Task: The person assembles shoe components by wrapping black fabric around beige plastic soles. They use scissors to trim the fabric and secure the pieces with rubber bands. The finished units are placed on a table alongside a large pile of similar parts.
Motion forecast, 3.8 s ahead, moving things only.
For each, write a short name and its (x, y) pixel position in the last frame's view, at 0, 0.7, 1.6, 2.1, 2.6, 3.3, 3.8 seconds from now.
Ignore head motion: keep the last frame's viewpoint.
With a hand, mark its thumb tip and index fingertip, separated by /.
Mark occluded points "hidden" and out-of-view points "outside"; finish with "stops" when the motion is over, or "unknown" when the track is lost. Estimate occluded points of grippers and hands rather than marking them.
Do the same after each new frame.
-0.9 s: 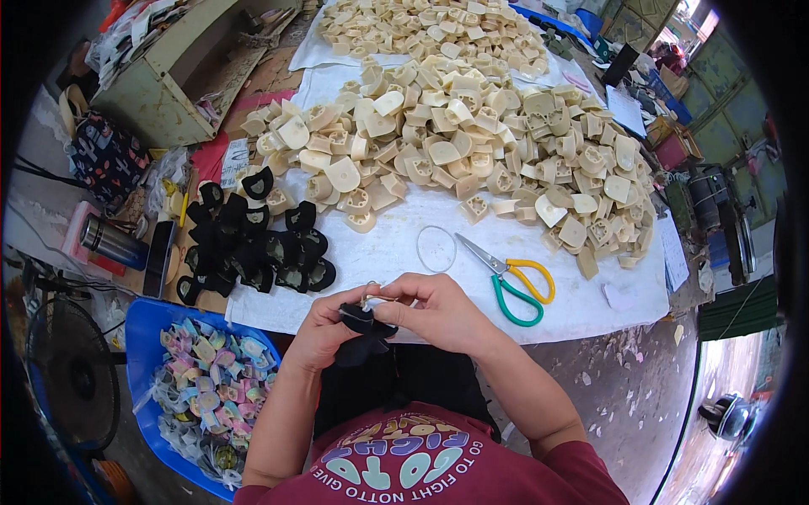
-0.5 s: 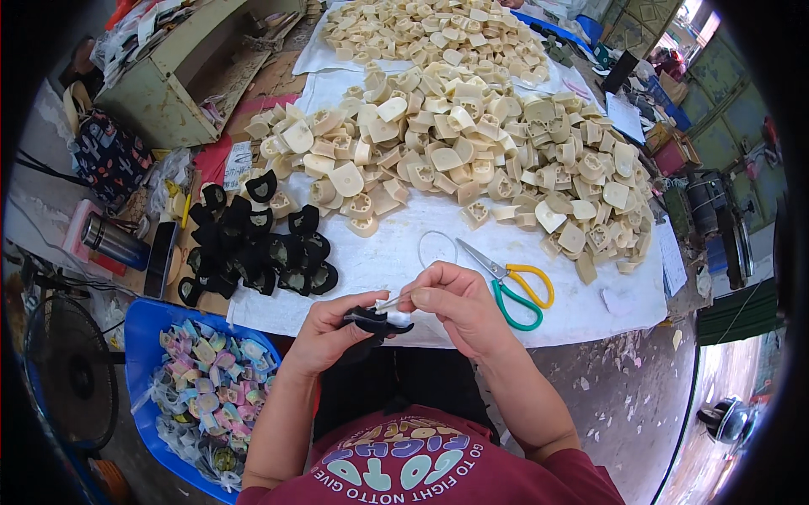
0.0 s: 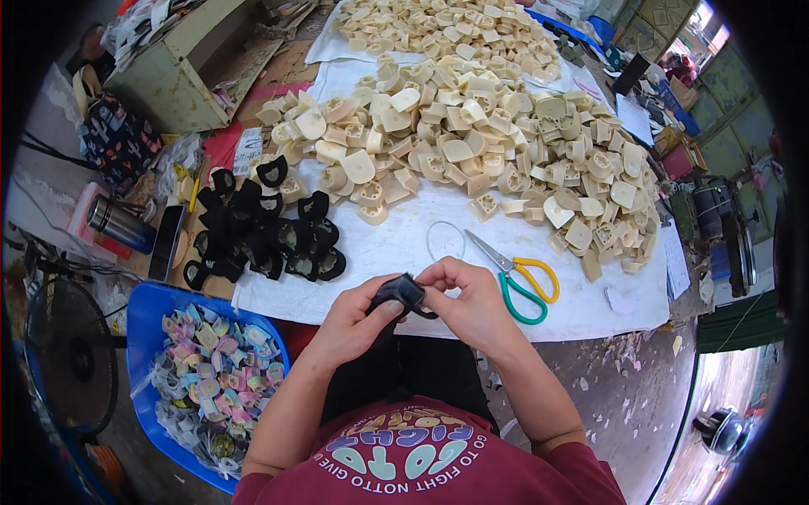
bundle of black fabric pieces: (397, 298) (387, 281) (406, 275) (417, 312) (416, 311) (547, 289) (552, 291)
thin pale rubber band: (394, 286) (392, 284) (394, 269) hidden hidden (550, 261) (559, 268)
left hand: (399, 304)/(410, 284) (384, 262)/(381, 267) (405, 280)/(392, 282) (409, 297)/(403, 290) (426, 316)/(425, 313) (448, 263)/(443, 255) (430, 235)/(423, 233)
right hand: (422, 295)/(420, 283) (405, 303)/(405, 295) (404, 327)/(393, 285) (423, 325)/(410, 284) (454, 275)/(453, 232) (566, 256)/(554, 258) (574, 264)/(566, 271)

